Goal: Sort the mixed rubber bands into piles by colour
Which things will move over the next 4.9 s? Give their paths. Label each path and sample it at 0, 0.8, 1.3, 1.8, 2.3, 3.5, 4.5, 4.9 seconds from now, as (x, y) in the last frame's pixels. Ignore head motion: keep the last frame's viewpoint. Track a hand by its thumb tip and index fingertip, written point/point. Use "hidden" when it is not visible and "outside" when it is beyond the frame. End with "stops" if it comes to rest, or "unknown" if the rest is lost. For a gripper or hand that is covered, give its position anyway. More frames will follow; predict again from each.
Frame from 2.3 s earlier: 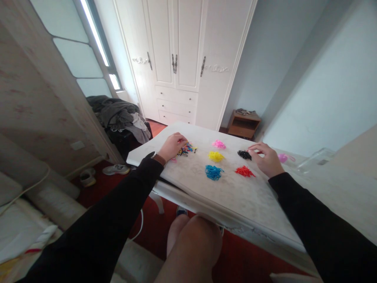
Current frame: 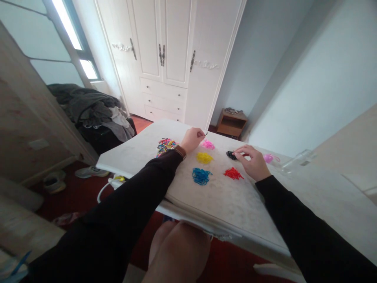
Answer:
black rubber band: (206, 134) (206, 137) (203, 137) (204, 137) (212, 142) (215, 154) (219, 155) (234, 147)
left hand: (203, 137)/(204, 138) (203, 140)/(204, 140) (201, 140)/(202, 141) (201, 141)/(203, 141) (211, 144)/(211, 144) (212, 155)/(213, 156) (214, 160)/(215, 156) (210, 162)/(214, 159)
right hand: (235, 153)/(234, 157) (233, 154)/(232, 158) (232, 154)/(230, 158) (231, 155)/(230, 159) (230, 156)/(227, 158) (221, 168)/(216, 162) (225, 162)/(220, 159) (239, 150)/(236, 150)

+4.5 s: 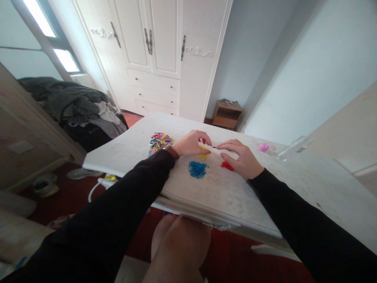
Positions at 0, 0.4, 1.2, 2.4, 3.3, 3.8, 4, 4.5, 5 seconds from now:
black rubber band: (215, 147) (230, 138) hidden hidden hidden hidden hidden hidden hidden
left hand: (209, 152)/(211, 148) (206, 155)/(210, 151) (207, 152)/(209, 151) (162, 134)/(162, 135) (163, 134)/(162, 136) (161, 131)/(161, 132) (160, 130)/(160, 131) (157, 125)/(156, 126) (164, 146)/(160, 145)
right hand: (221, 154)/(216, 151) (235, 141)/(232, 141) (237, 142)/(236, 147) (235, 143)/(234, 146) (233, 145)/(232, 148) stops

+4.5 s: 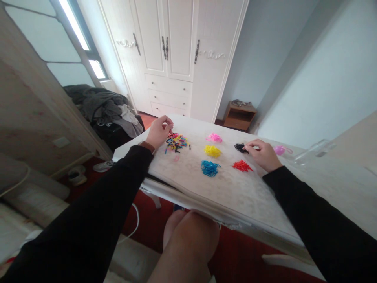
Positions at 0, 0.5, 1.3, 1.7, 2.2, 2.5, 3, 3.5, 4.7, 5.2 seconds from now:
pink rubber band: (176, 159) (176, 159) (177, 155) (184, 154) (213, 161) (218, 160) (223, 152) hidden hidden hidden
left hand: (173, 126)/(172, 126) (179, 144)/(175, 144) (180, 159)/(178, 158) (187, 157)/(184, 152) (216, 166)/(211, 157) (202, 163)/(201, 157) (182, 158)/(188, 162) (183, 160)/(187, 162) (188, 160)/(187, 150) (186, 158)/(184, 152)
right hand: (245, 147)/(244, 150) (244, 146)/(243, 150) (243, 147)/(242, 151) (241, 147)/(241, 150) (219, 173)/(210, 170) (223, 168)/(215, 168) (225, 162)/(219, 156) (231, 143)/(228, 142) (191, 156)/(188, 158) (215, 158)/(216, 160)

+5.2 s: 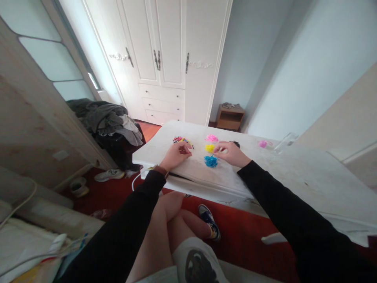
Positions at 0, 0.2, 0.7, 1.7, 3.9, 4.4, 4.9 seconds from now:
right hand: (214, 153)/(214, 154) (212, 156)/(213, 157) (199, 161)/(194, 157) (222, 149)/(217, 151) (249, 154)/(246, 151) (247, 154)/(246, 153) (225, 178)/(227, 180)

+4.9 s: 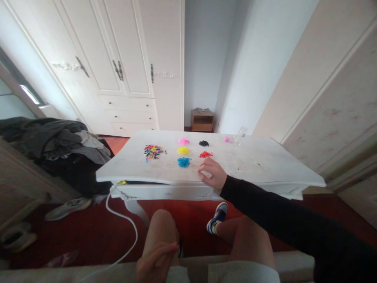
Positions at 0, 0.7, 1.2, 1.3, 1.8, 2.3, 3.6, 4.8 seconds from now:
left hand: (168, 248)/(174, 246) (200, 146)/(195, 139) (152, 147)/(149, 146) (153, 147)/(152, 147) (157, 149)/(155, 148) (152, 146)/(151, 146) (195, 133)/(193, 134) (199, 138)/(197, 138)
right hand: (197, 174)/(198, 176) (209, 137)/(209, 140) (204, 145)/(207, 146) (204, 146)/(207, 147) (206, 142)/(206, 145) (207, 142)/(206, 145) (206, 135)/(206, 138) (198, 137)/(200, 138)

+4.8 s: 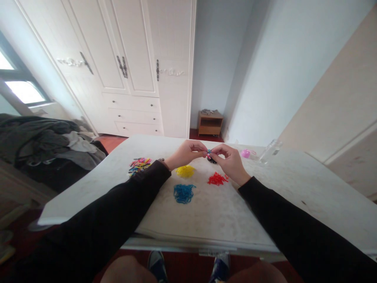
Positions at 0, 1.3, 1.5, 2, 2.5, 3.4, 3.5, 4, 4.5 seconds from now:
blue rubber band: (209, 151) (189, 190) (189, 192) hidden hidden hidden hidden hidden hidden
blue rubber band: hidden (207, 152) (205, 155) (205, 158) (204, 164) (190, 212) stops
red rubber band: (207, 156) (204, 157) (201, 159) (201, 163) (201, 160) (188, 167) (184, 166) stops
left hand: (210, 155)/(206, 154) (205, 155)/(205, 153) (202, 158)/(204, 155) (203, 162)/(204, 158) (204, 161)/(203, 157) (190, 167)/(194, 165) (188, 167)/(192, 166) stops
right hand: (208, 153)/(211, 155) (193, 193)/(191, 196) (191, 196)/(191, 196) (209, 160)/(208, 161) (210, 166)/(211, 169) (205, 170)/(203, 174) stops

